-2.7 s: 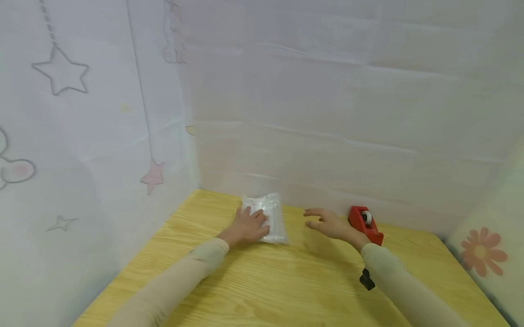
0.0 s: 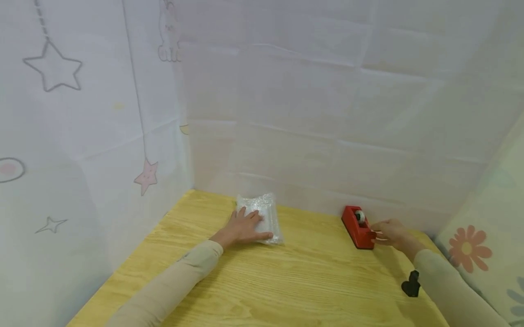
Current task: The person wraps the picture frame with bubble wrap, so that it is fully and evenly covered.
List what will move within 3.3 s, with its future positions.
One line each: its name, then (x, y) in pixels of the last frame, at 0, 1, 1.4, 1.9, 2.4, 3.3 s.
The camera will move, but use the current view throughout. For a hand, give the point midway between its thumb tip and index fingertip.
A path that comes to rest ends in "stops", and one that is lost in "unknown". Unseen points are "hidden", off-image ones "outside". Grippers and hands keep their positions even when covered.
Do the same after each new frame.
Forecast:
strip of clear tape: (370, 231) (371, 233) (370, 233) (372, 233) (374, 240) (375, 245)
right hand: (363, 229) (366, 226) (367, 227) (373, 233) (370, 239) (368, 244)

